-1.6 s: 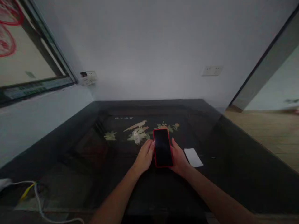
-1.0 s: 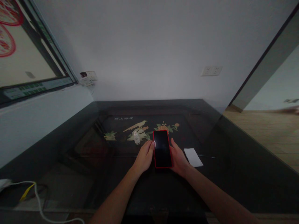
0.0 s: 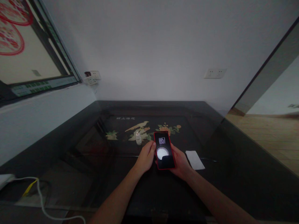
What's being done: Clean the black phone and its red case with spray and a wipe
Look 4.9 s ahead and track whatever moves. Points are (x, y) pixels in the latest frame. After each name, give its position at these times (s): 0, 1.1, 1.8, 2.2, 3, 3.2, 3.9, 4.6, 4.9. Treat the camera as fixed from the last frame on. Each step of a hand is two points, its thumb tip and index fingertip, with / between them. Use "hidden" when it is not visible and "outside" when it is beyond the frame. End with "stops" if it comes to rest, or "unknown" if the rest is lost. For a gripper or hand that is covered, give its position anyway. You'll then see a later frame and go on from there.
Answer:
black smartphone: (164, 150) (163, 150) (164, 153) (162, 156) (162, 160) (162, 160) (163, 159) (161, 157) (162, 154)
red phone case: (164, 151) (163, 151) (164, 154) (162, 157) (162, 162) stops
left hand: (156, 143)/(158, 150) (155, 143)/(157, 150) (157, 144)/(158, 152) (155, 144)/(155, 137) (151, 142)/(156, 140) (151, 142)/(155, 142) (155, 144)/(159, 140) (155, 146)/(153, 144) (154, 146)/(156, 143)
right hand: (168, 144)/(159, 144) (171, 141)/(158, 144) (166, 144)/(162, 142) (163, 147)/(159, 146) (160, 150)/(157, 150) (160, 151)/(157, 151) (162, 149)/(161, 145) (158, 155)/(154, 158) (162, 154)/(160, 161)

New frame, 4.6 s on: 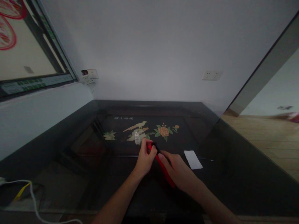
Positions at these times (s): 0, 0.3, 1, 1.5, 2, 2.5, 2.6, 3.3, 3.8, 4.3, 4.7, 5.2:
black smartphone: (161, 157) (162, 154) (171, 150) (171, 158) (174, 160) (175, 161) (173, 161) (175, 161) (176, 165) stops
red phone case: (162, 166) (162, 164) (161, 167) (155, 169) (155, 165) (155, 165) (155, 167) (148, 151) stops
left hand: (154, 146)/(152, 144) (154, 146)/(155, 143) (151, 141)/(153, 144) (155, 146)/(156, 144) (155, 146)/(157, 146) (154, 145)/(157, 144) (155, 144)/(158, 143) (176, 190)/(170, 143) (175, 195)/(171, 145) (173, 191)/(173, 146) stops
right hand: (159, 155)/(153, 158) (162, 154)/(160, 161) (176, 145)/(174, 151) (173, 142)/(170, 142) (169, 147)/(167, 150) (173, 144)/(162, 147) (173, 143)/(161, 147) (175, 144)/(163, 149) (175, 147)/(165, 155) (170, 152)/(171, 151) (171, 153)/(172, 150) (171, 155)/(173, 152)

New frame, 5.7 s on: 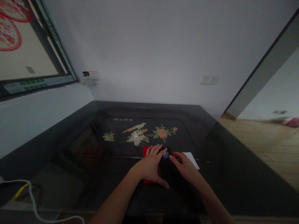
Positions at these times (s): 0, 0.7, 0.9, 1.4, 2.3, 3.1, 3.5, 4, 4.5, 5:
small clear spray bottle: (136, 141) (136, 141) (136, 140) (155, 150) (155, 151) (154, 152) (150, 147) (140, 142) (139, 144) (140, 146)
white spray top with tube: (135, 135) (135, 135) (135, 135) (163, 144) (163, 147) (164, 147) (170, 140) (171, 139) (176, 138) (193, 142)
left hand: (167, 192)/(168, 150) (140, 142)/(131, 134) (140, 143)/(137, 139) (159, 153)/(157, 149) (162, 155)/(158, 151) (161, 153)/(158, 153) (155, 146)/(152, 152) (143, 142)/(140, 141) (142, 145)/(138, 143) (186, 169)/(185, 167)
right hand: (170, 157)/(171, 154) (172, 151)/(170, 152) (163, 143)/(161, 143) (161, 150)/(162, 145) (163, 151)/(160, 143) (163, 149)/(162, 144) (170, 141)/(170, 137) (171, 140)/(171, 136) (179, 136)/(176, 133) (193, 141)/(190, 137)

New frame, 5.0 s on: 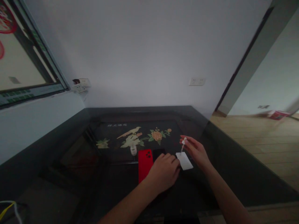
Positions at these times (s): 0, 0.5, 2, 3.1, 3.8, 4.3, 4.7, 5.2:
small clear spray bottle: (134, 150) (134, 150) (134, 150) (146, 152) (146, 154) (147, 156) stops
white spray top with tube: (184, 142) (181, 147) (178, 147) (164, 140) (155, 149) (155, 153) stops
left hand: (179, 169)/(178, 168) (180, 173)/(179, 173) (138, 141)/(136, 136) (151, 157)/(148, 152) (152, 158)/(149, 153) (152, 160)/(151, 153) (152, 163)/(151, 157) (153, 161)/(151, 156)
right hand: (184, 140)/(182, 137) (182, 144)/(179, 143) (178, 145)/(177, 144) (165, 138)/(164, 138) (153, 148)/(156, 149) (153, 148)/(160, 153) (157, 146)/(161, 159) (153, 149)/(157, 157)

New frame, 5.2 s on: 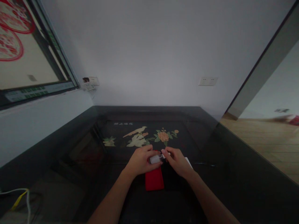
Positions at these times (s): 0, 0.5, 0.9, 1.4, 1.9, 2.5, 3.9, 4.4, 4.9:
red phone case: (154, 175) (154, 175) (154, 175) (154, 175) (154, 175) (154, 175) (154, 169) (155, 168) (156, 162)
small clear spray bottle: (156, 159) (154, 157) (156, 159) (154, 157) (154, 155) (146, 146) (139, 147) stops
white spray top with tube: (164, 155) (163, 151) (165, 156) (163, 151) (162, 149) (148, 139) (139, 140) stops
left hand: (161, 163)/(158, 157) (159, 160)/(159, 155) (162, 165)/(160, 159) (159, 160)/(157, 156) (159, 159)/(158, 153) (150, 146)/(147, 144) (151, 162)/(144, 169) (148, 157)/(147, 161) (151, 152)/(151, 148)
right hand: (162, 151)/(165, 159) (162, 153)/(160, 150) (165, 149)/(168, 162) (161, 151)/(160, 150) (161, 152)/(160, 151) (167, 144)/(164, 145) (171, 141)/(167, 145) (174, 140)/(172, 143) (185, 162)/(189, 161)

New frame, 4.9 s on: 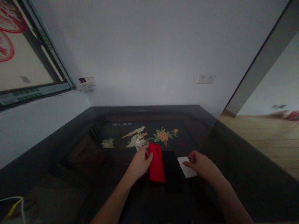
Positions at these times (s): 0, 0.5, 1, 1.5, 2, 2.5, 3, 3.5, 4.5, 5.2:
red phone case: (156, 163) (159, 163) (160, 166) (158, 163) (159, 163) (158, 160) (149, 165) (150, 165) stops
white wipe: (187, 167) (185, 152) (158, 149) (156, 186) (157, 140) (158, 175) (168, 164) (168, 143) (149, 190) (154, 153)
left hand: (151, 153)/(151, 148) (154, 153)/(155, 154) (156, 153)/(157, 152) (155, 152)/(155, 153) (155, 153)/(154, 153) (155, 151)/(154, 152) (151, 144)/(161, 154) (152, 144)/(161, 158) (149, 143)/(166, 152) (150, 144)/(163, 148)
right hand: (186, 162)/(190, 161) (184, 151)/(188, 153) (163, 156)/(155, 152) (168, 192)/(155, 191) (166, 143)/(159, 138) (166, 183)/(156, 180) (173, 166)/(168, 164) (171, 144)/(169, 143) (159, 198)/(147, 192) (161, 162)/(152, 156)

